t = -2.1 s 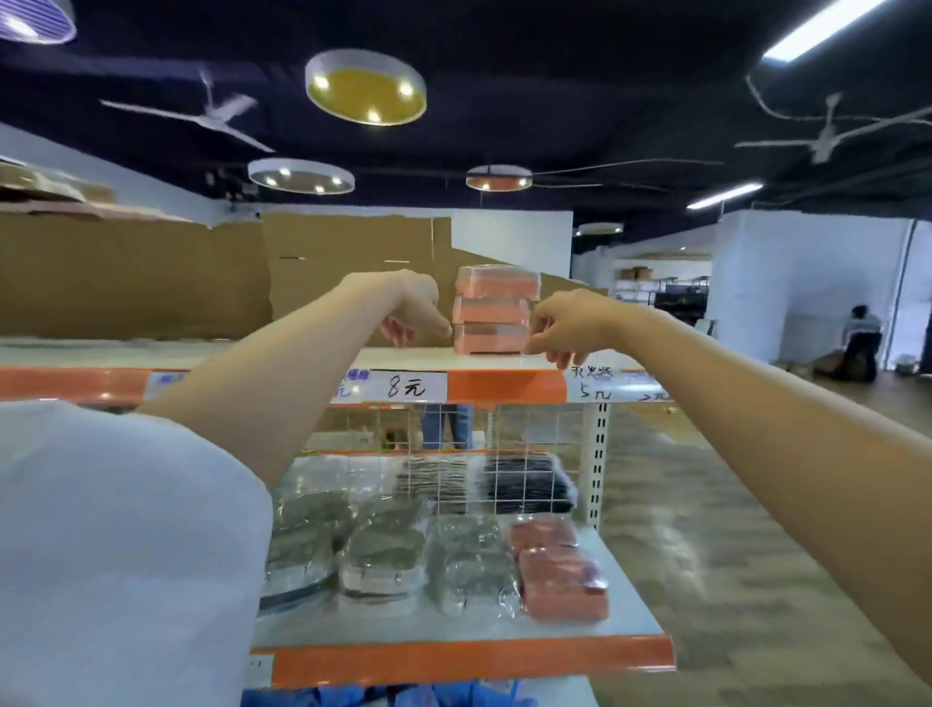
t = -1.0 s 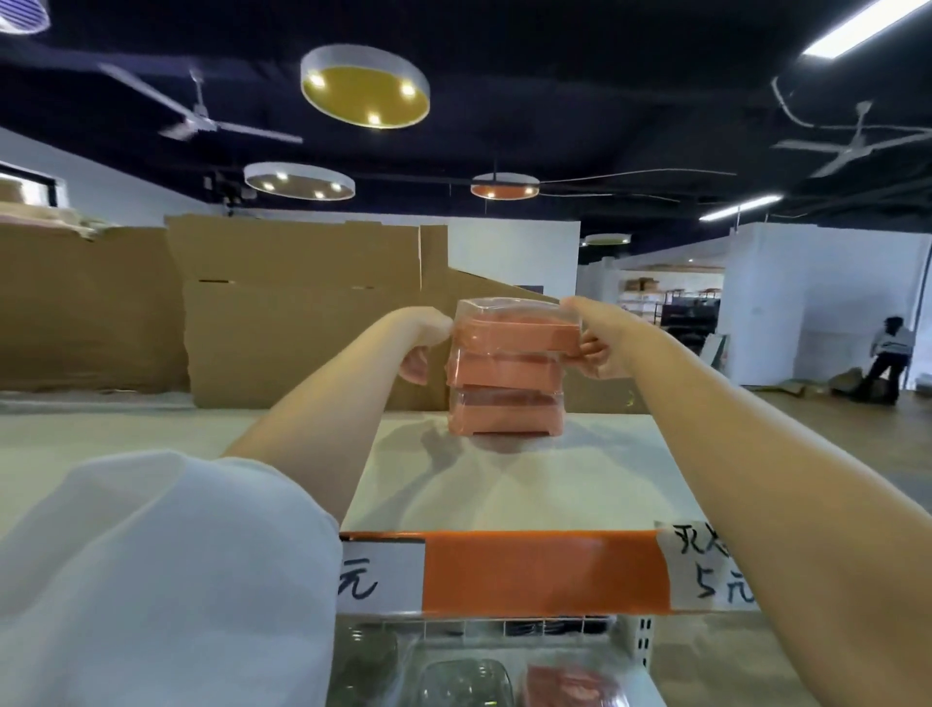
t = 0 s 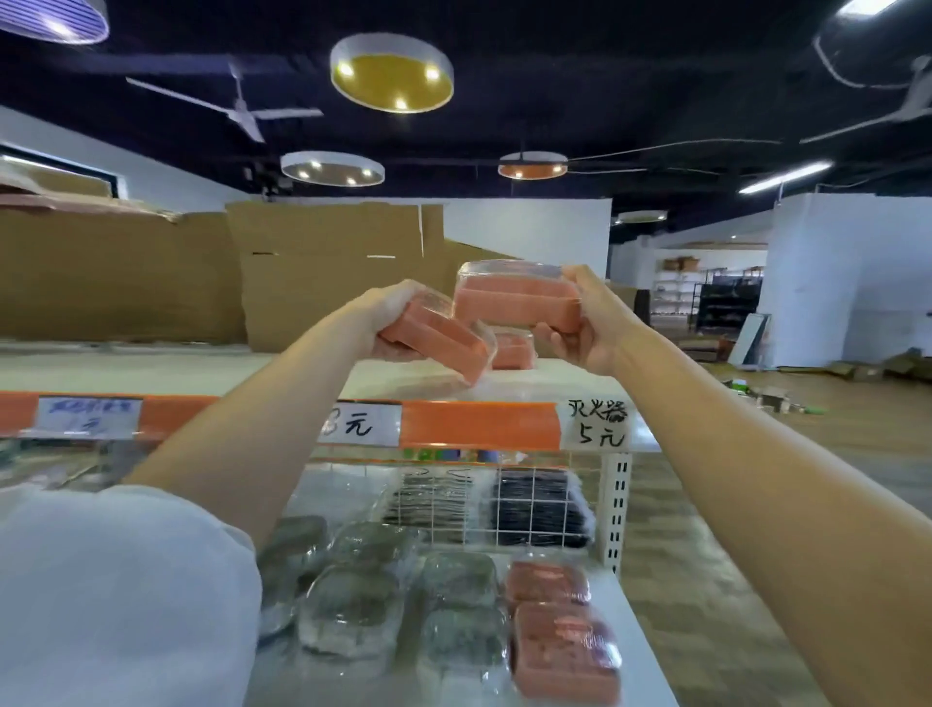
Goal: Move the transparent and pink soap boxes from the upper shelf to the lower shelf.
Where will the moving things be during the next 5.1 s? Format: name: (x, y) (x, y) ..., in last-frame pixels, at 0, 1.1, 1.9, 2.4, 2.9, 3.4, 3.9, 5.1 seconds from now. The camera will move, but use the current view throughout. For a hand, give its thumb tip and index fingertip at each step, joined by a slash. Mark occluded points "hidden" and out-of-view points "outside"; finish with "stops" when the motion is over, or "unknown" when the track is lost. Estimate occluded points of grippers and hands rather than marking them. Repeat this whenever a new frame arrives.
pink rectangular soap box with clear lid: (517, 297) (426, 613) (571, 575) (565, 573) stops
pink rectangular soap box with clear lid: (440, 337) (281, 669) (474, 567) (469, 574) (463, 568) stops
pink rectangular soap box with clear lid: (510, 350) (510, 350) (510, 350) (510, 350) (510, 350) (510, 350) (510, 350) (486, 345)
left hand: (441, 300)/(437, 315) (247, 628)/(259, 653) (461, 537)/(450, 538) (441, 562)/(429, 560) (425, 657)/(412, 638) (409, 422)/(380, 416) (392, 328)/(371, 336) (432, 330)/(435, 348)
right hand: (550, 273)/(533, 298) (479, 588)/(459, 635) (589, 551)/(591, 580) (598, 568)/(612, 576) (529, 677)/(542, 696) (477, 441)/(494, 443) (549, 320)/(568, 343) (490, 319)/(508, 341)

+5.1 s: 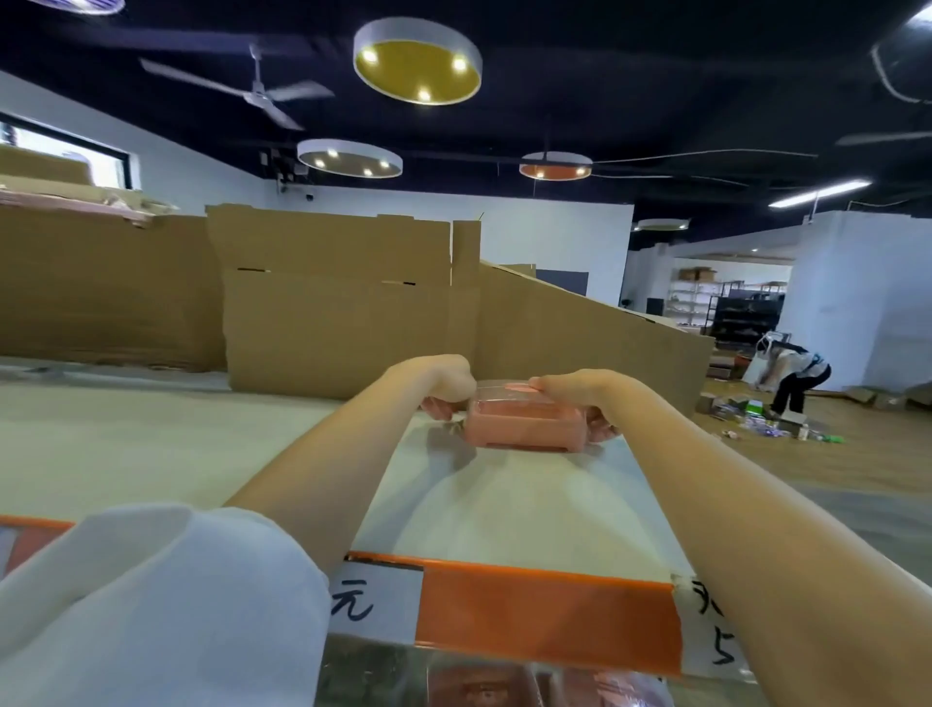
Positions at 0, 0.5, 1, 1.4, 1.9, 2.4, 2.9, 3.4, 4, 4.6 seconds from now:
pink rectangular soap box with clear lid: (526, 417) (518, 378) (512, 473) outside outside outside outside outside outside hidden
left hand: (456, 391)/(458, 414) (491, 350)/(483, 365) (461, 404)/(430, 427) outside outside outside outside outside outside outside
right hand: (532, 382)/(555, 412) (532, 346)/(536, 360) (556, 419)/(543, 424) outside outside outside outside outside outside outside

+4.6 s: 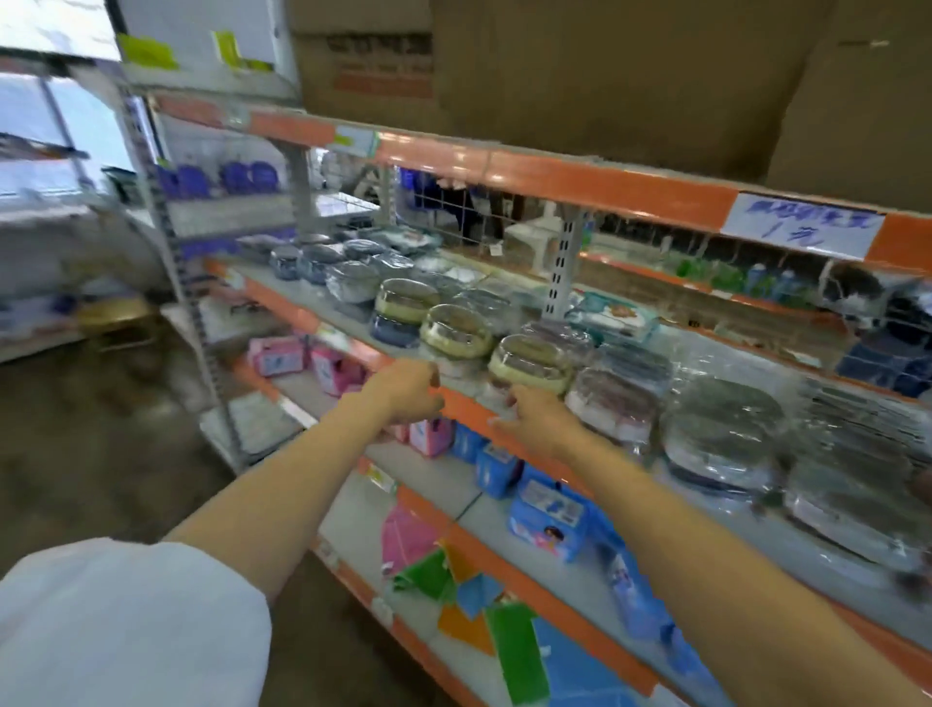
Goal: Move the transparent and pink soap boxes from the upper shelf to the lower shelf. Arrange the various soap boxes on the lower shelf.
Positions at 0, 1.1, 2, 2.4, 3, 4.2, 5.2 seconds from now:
pink oval soap box: hidden (319, 243) (319, 243) (319, 243) (311, 241) (289, 236) (279, 232)
pink oval soap box: hidden (343, 250) (343, 250) (343, 250) (336, 247) (305, 228) (297, 225)
left hand: (434, 397)/(428, 382) (251, 272)/(254, 265) (242, 219)/(247, 217) (271, 223)/(275, 225) (301, 237)/(307, 238) (302, 226)/(302, 229) (290, 235)/(295, 233)
right hand: (485, 417)/(504, 404) (285, 275)/(302, 272) (276, 232)/(294, 240) (300, 237)/(302, 237) (320, 246)/(318, 247) (292, 235)/(325, 232) (287, 240)/(322, 240)

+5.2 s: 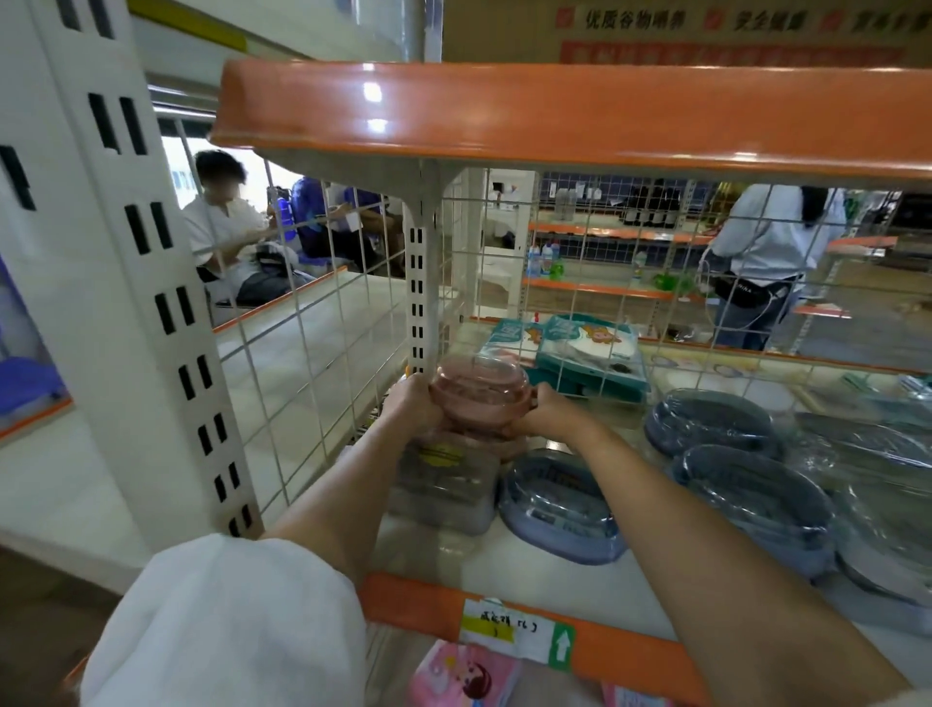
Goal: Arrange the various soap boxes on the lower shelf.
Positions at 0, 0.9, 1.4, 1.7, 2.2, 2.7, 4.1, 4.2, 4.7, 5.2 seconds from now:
blue oval soap box: (562, 506) (562, 506) (568, 505) (580, 490) (603, 448) stops
blue oval soap box: (754, 506) (754, 506) (739, 503) (741, 495) (693, 449) (613, 405) (593, 412) stops
blue oval soap box: (712, 426) (712, 426) (712, 426) (712, 426) (712, 426) (712, 426) (705, 429) (714, 413) (595, 369) (597, 369)
left hand: (438, 408)/(432, 398) (536, 443)/(535, 441) (550, 532)/(579, 454) (583, 519)/(573, 440) (597, 458)/(581, 409) (536, 411)/(533, 411) (570, 428)/(534, 406) (569, 429)/(533, 402) (545, 422)/(521, 395) (454, 448)/(439, 420)
right hand: (485, 435)/(520, 402) (654, 435)/(660, 427) (739, 536)/(751, 458) (739, 532)/(757, 463) (681, 465)/(717, 424) (597, 416)/(636, 364) (710, 450)/(752, 405) (709, 433)/(751, 398) (596, 388)/(620, 350) (629, 429)/(643, 411)

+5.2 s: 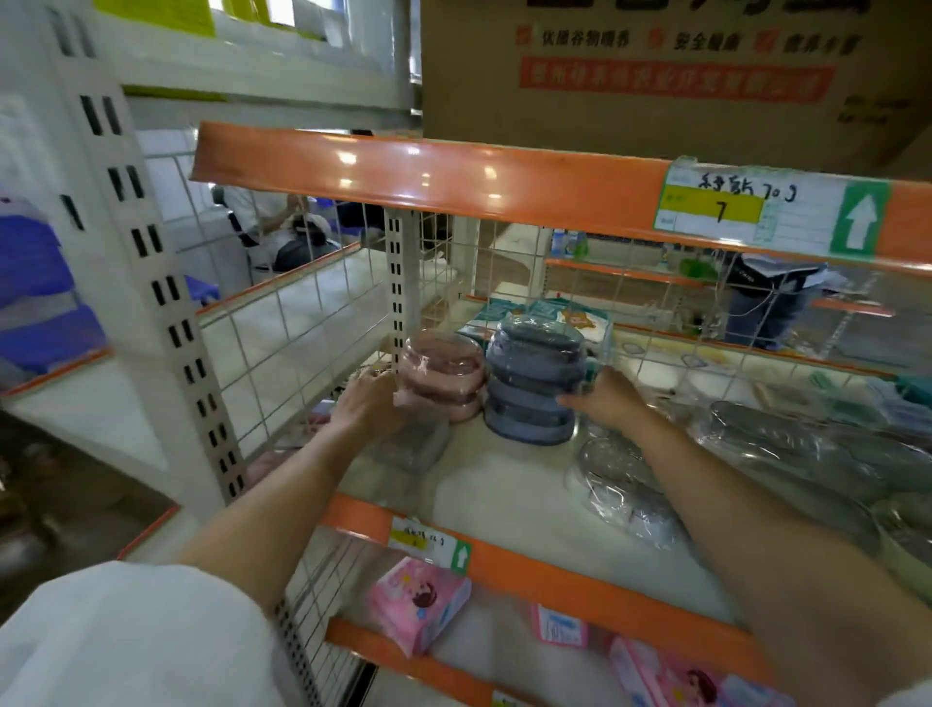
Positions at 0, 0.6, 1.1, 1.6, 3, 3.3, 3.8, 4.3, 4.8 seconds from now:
gray rectangular soap box with yellow label: (403, 434) (402, 428) (503, 452) (514, 452) (476, 451) stops
clear plastic-wrapped soap box: (629, 488) (629, 488) (629, 488) (624, 478) (639, 401) stops
white soap box with clear lid: (757, 434) (757, 434) (757, 434) (757, 434) (757, 434) (750, 438) (740, 412) (615, 455) (620, 500)
left hand: (405, 405)/(398, 382) (367, 430)/(358, 429) (472, 466)/(474, 424) (554, 461)/(548, 404) (600, 450)/(584, 435) (631, 454)/(609, 431) (656, 450)/(638, 437) (546, 458)/(543, 425) (597, 489)/(585, 428)
right hand: (557, 402)/(576, 389) (427, 453)/(438, 450) (530, 474)/(527, 484) (616, 520)/(646, 450) (654, 412)/(685, 387) (728, 433)/(775, 396) (740, 445)/(774, 400) (619, 492)/(637, 416) (715, 497)/(717, 431)

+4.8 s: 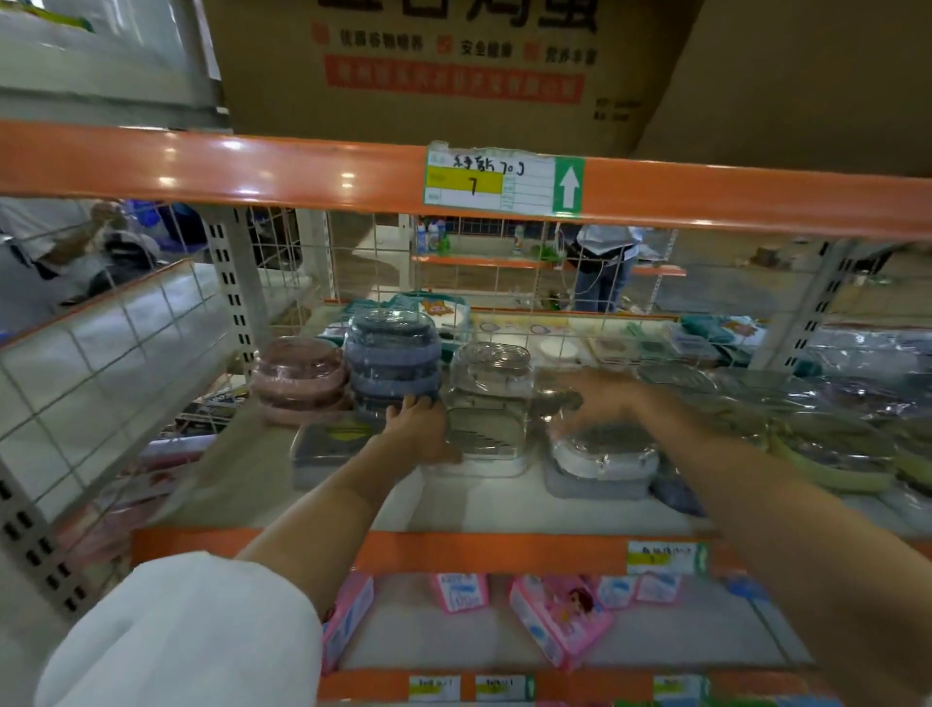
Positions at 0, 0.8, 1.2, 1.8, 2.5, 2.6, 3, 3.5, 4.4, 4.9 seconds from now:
gray rectangular soap box with yellow label: (335, 450) (335, 450) (335, 450) (335, 450) (335, 450) (335, 450) (335, 450) (335, 450) (349, 464) (347, 472)
white soap box with ribbed clear lid: (603, 442) (554, 426) (478, 420) (496, 418) (510, 417) (512, 418) (510, 417) (491, 420) stops
gray rectangular soap box with yellow label: (594, 481) (594, 481) (594, 481) (594, 481) (594, 481) (594, 481) (594, 481) (593, 464) (448, 424) (341, 419)
left hand: (460, 454)/(444, 403) (455, 463)/(448, 426) (460, 455)/(434, 413) (483, 444)/(461, 419) (493, 419)/(475, 412) (494, 415)/(474, 408) (496, 420)/(472, 406) (485, 437)/(439, 409) (392, 447)/(375, 433) (304, 450)/(281, 422)
right hand: (549, 434)/(547, 380) (551, 442)/(564, 385) (479, 436)/(497, 384) (600, 415)/(603, 388) (588, 412)/(592, 372) (589, 416)/(594, 379) (587, 417)/(592, 403) (594, 482)/(586, 413) (449, 420)/(458, 397) (331, 435)/(361, 375)

